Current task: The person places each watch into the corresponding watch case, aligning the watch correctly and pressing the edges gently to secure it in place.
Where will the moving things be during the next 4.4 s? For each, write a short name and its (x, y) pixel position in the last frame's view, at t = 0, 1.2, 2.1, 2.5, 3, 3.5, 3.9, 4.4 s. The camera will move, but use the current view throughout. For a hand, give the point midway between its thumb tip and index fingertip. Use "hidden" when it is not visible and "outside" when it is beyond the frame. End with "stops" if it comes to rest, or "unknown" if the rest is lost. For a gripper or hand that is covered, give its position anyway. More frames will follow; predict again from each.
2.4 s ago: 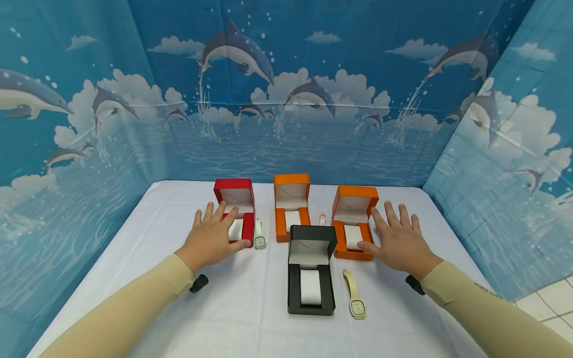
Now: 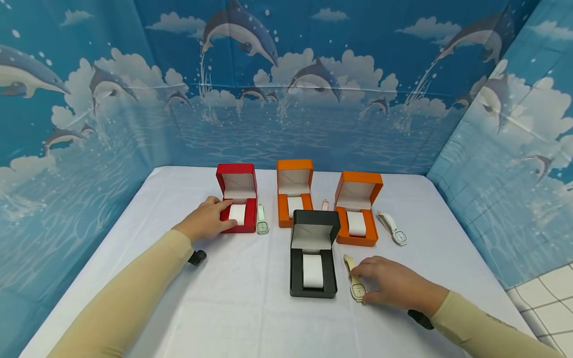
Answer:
cream-strapped square watch: (356, 286) (356, 282) (350, 269) (350, 266) (349, 264) (349, 261) (350, 260) (350, 256)
white watch cushion: (312, 271) (312, 271) (313, 268) (313, 267) (313, 265) (314, 263) (313, 260) (315, 253)
left hand: (243, 212) (301, 261) (317, 268) (317, 267) (319, 265) (320, 264) (319, 259) (320, 252)
right hand: (364, 293) (367, 291) (362, 277) (361, 275) (361, 272) (360, 271) (360, 269) (360, 264)

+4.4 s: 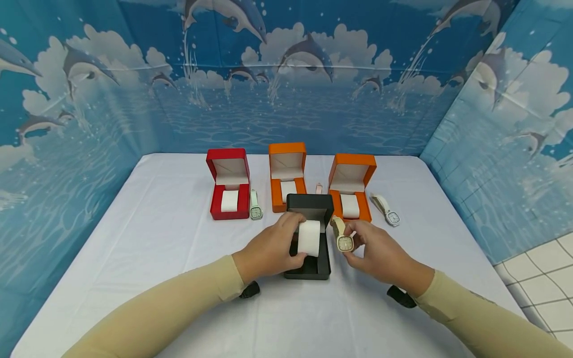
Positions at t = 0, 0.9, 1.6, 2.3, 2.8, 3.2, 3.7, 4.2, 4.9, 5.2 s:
cream-strapped square watch: (344, 241) (347, 230) (342, 224) (327, 224) stops
white watch cushion: (309, 239) (311, 228) (310, 221) stops
left hand: (314, 237) (316, 229) (315, 222) (316, 217) (314, 214) (314, 212) (315, 211) (315, 211) (315, 216) (316, 217)
right hand: (354, 248) (357, 238) (352, 233) (333, 222) (333, 218) stops

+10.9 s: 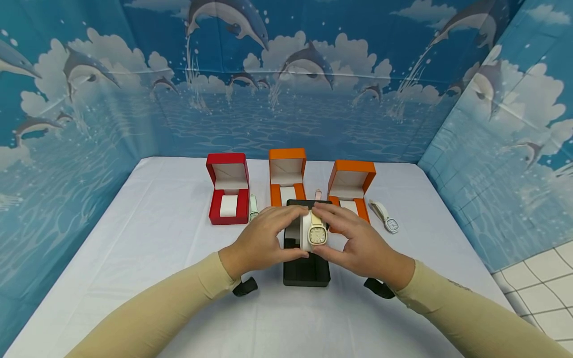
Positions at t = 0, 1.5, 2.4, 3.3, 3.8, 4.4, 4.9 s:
cream-strapped square watch: (317, 233) (311, 243) (310, 250) (308, 255) stops
white watch cushion: (311, 233) (310, 243) (309, 251) (307, 256) stops
left hand: (318, 233) (313, 244) (313, 251) (311, 256) stops
right hand: (323, 230) (324, 245) (323, 252) (319, 258) stops

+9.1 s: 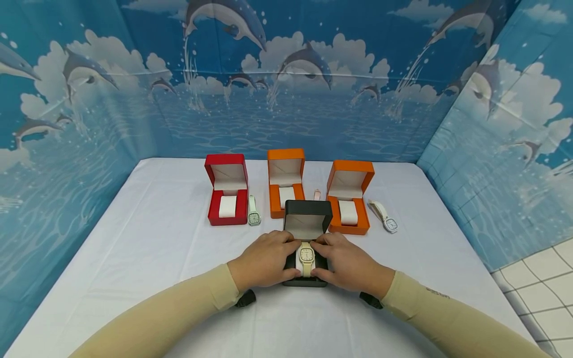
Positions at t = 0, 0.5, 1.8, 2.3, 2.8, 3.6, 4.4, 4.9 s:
left hand: (310, 258) (309, 259) (307, 258) (302, 217) (303, 203) (305, 214) (306, 231) (305, 246)
right hand: (320, 259) (320, 260) (321, 259) (336, 223) (327, 204) (325, 214) (325, 230) (325, 247)

